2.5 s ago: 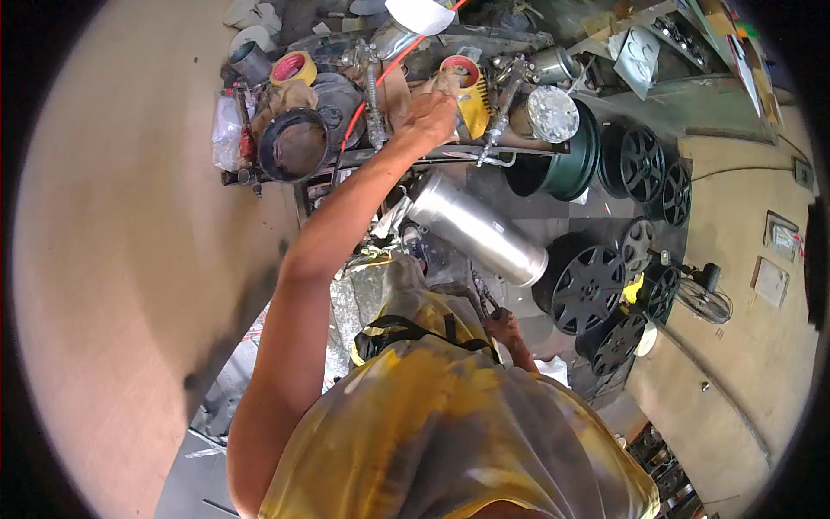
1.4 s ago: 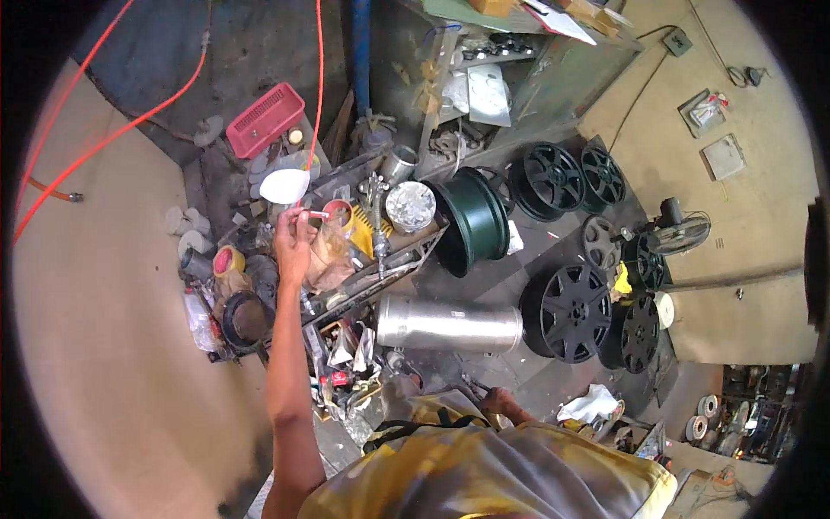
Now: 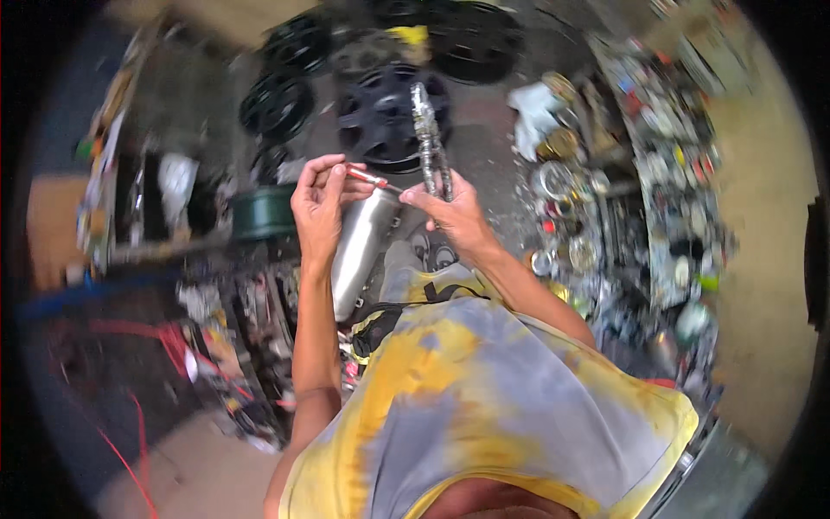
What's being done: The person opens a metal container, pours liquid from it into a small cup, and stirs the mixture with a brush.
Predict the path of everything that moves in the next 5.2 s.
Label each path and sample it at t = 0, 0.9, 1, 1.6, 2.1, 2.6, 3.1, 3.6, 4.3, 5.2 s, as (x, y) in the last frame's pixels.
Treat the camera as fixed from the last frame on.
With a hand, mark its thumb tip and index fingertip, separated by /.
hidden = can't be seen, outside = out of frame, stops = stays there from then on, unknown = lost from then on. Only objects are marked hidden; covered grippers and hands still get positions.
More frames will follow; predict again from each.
small red-handled screwdriver: (366, 176) (575, 162) (586, 176) (575, 248) (580, 287) (576, 299) (578, 299) (577, 301) (581, 293) (578, 300)
paint-spattered metal pliers: (429, 140) (585, 245) (579, 272) (535, 306) (542, 318) (547, 323) (566, 312) (581, 318) (571, 329) (579, 310)
left hand: (339, 165)/(345, 157) (580, 169)/(579, 177) (589, 183)/(588, 189) (576, 252)/(572, 256) (574, 290)/(576, 291) (571, 300)/(574, 300) stops
right hand: (409, 194)/(426, 188) (562, 234)/(563, 243) (560, 256)/(561, 264) (532, 294)/(532, 298) (530, 305)/(533, 311) (538, 310)/(537, 313) (557, 303)/(554, 309) (563, 311)/(566, 319) (557, 315)/(561, 318) (566, 311)/(573, 319)

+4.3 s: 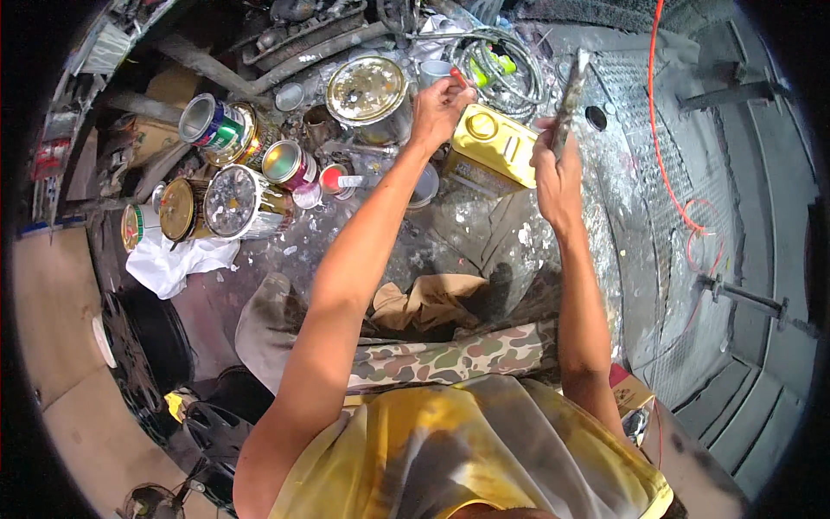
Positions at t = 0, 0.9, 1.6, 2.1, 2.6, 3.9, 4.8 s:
small red-handled screwdriver: (459, 79) (480, 85) (482, 85) (480, 83) (468, 94) (449, 82) hidden
paint-spattered metal pliers: (569, 101) (510, 79) (509, 77) (518, 44) (574, 100) (547, 136) (553, 138)
left hand: (472, 89)/(471, 88) (479, 97)/(476, 91) (481, 96)/(476, 92) (479, 95)/(474, 94) (481, 105)/(482, 93) (452, 69)/(446, 98) (418, 82)/(416, 74)
right hand: (539, 144)/(542, 129) (517, 116)/(537, 94) (520, 119)/(538, 101) (517, 96)/(538, 83) (554, 134)/(569, 132) (523, 151)/(527, 162) (532, 153)/(530, 164)

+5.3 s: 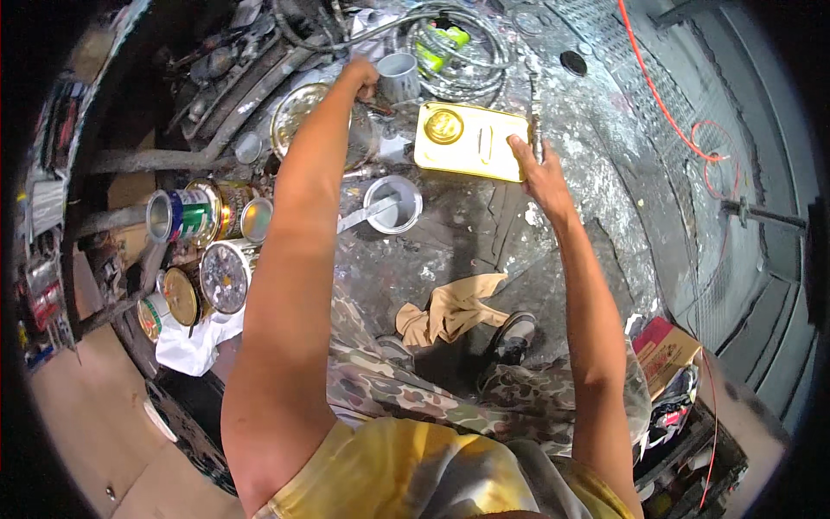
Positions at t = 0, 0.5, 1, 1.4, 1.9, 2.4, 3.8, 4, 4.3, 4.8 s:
small red-handled screwdriver: hidden hidden hidden hidden hidden (464, 286) (359, 67) (463, 95) (485, 135) (516, 159)
paint-spattered metal pliers: (536, 110) (530, 116) (531, 117) (534, 135) (516, 131) (505, 117) (553, 109) (564, 117) (574, 147) (557, 155)
gold rectangular metal can: (471, 143) (467, 143) (468, 142) (466, 149) (458, 143) (444, 140) (475, 155) stops
tan cloth rag: (449, 310) (449, 310) (449, 310) (449, 310) (454, 297) (456, 303) (441, 132) stops
left hand: (375, 76)/(372, 79) (371, 115)/(368, 107) (368, 104)/(363, 96) (403, 223)/(415, 206) (429, 315)/(433, 308) (470, 302)/(456, 302) (389, 83)/(372, 83) (477, 114)/(471, 118) (501, 149)/(490, 143) (527, 172)/(513, 162)
right hand: (512, 140)/(515, 148) (507, 141)/(516, 146) (508, 138)/(518, 141) (505, 132)/(521, 127) (491, 137)/(498, 146) (472, 137)/(505, 122) (521, 135)/(531, 143) (538, 135)/(545, 144) (560, 187)/(572, 188) (574, 202)/(589, 169)

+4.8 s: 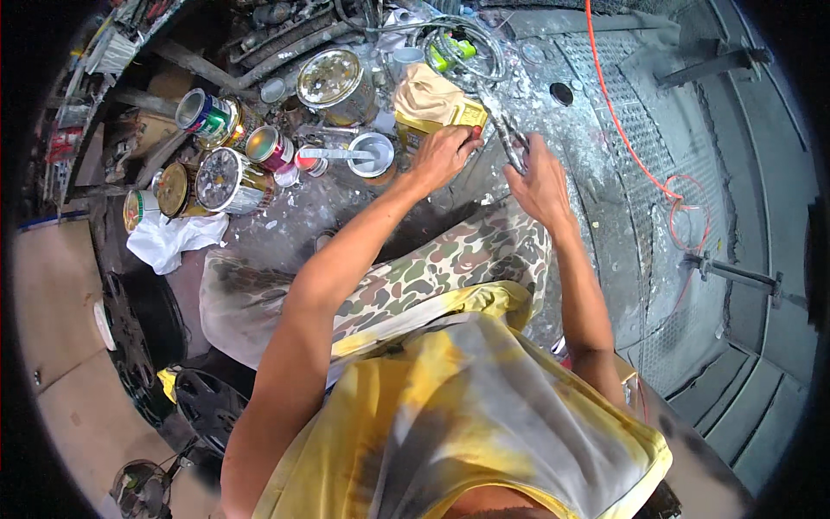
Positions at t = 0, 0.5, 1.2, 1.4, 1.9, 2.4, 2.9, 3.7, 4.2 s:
small red-handled screwdriver: (475, 134) (481, 135) (481, 135) (486, 135) (470, 130) (460, 93) (463, 116) (461, 124) (482, 130)
paint-spattered metal pliers: (503, 130) (504, 109) (516, 111) (500, 132) (523, 112) (554, 161) hidden hidden hidden
left hand: (480, 143)/(473, 136) (484, 147)/(479, 141) (483, 144)/(475, 141) (487, 147)/(482, 140) (478, 146)/(471, 139) (473, 101)/(469, 100) (475, 127)/(466, 121) (459, 136)/(461, 131) (415, 108)/(414, 106)
right hand: (511, 168)/(528, 146) (507, 152)/(529, 136) (522, 164)/(541, 146) (510, 175)/(525, 162) (521, 157)/(540, 147) (545, 183)/(557, 182) (525, 219)/(533, 211) (463, 126)/(468, 123) (474, 134)/(485, 129)

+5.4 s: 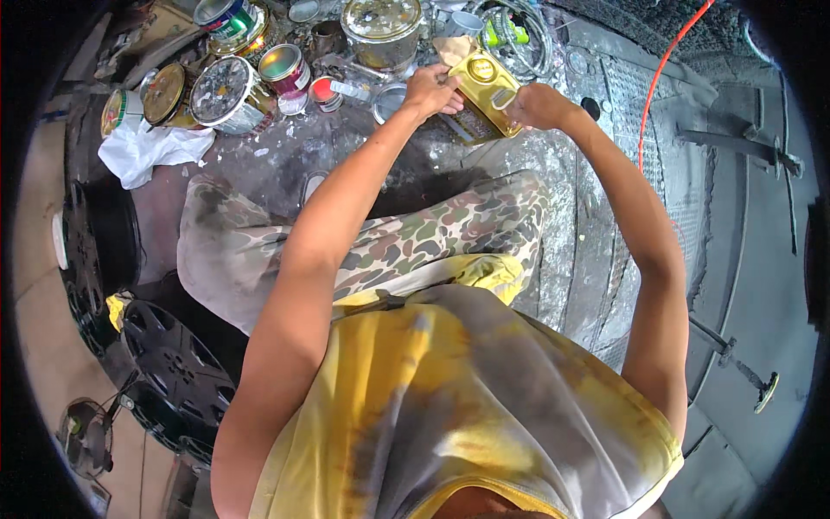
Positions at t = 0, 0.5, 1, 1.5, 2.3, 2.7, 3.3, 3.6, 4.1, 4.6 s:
small red-handled screwdriver: hidden hidden hidden (510, 100) (516, 82) (521, 103) (511, 45) (497, 49) (480, 30) (481, 20)
right hand: (506, 113)/(526, 119) (508, 114)/(527, 121) (509, 143)/(521, 156) (508, 103)/(507, 92) (513, 72)/(517, 75) (500, 104)/(520, 106) (495, 43)/(498, 43) (488, 47)/(493, 46) (472, 25)/(487, 28) (472, 17)/(480, 16)

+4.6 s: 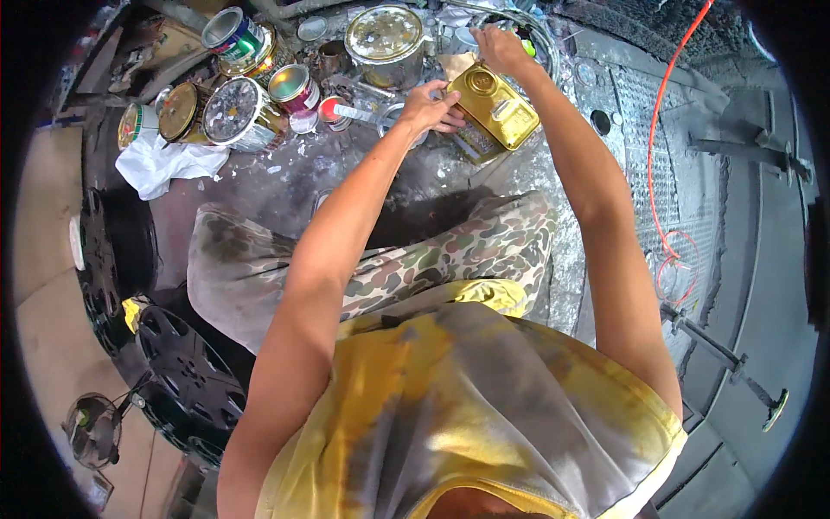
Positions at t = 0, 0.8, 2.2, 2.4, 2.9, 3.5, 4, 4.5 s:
small red-handled screwdriver: (477, 39) (493, 74) (531, 181) (531, 181) (531, 181) (531, 181) hidden hidden
gold rectangular metal can: (492, 114) (481, 119) (478, 119) (478, 119) (467, 120) (476, 140) (471, 153) (468, 157)
left hand: (461, 93)/(455, 89) (456, 93)/(442, 87) (344, 140)/(339, 137) (388, 150)/(383, 139) (373, 125)/(371, 111) (324, 101)/(317, 98) (337, 99)/(326, 96) (361, 99)/(352, 99)
right hand: (471, 35)/(479, 33) (475, 61)/(484, 62) (492, 100)/(518, 78) (493, 118)/(533, 87) (481, 131)/(508, 84) (519, 156)/(505, 96) (519, 172)/(485, 115) (516, 176)/(479, 115)

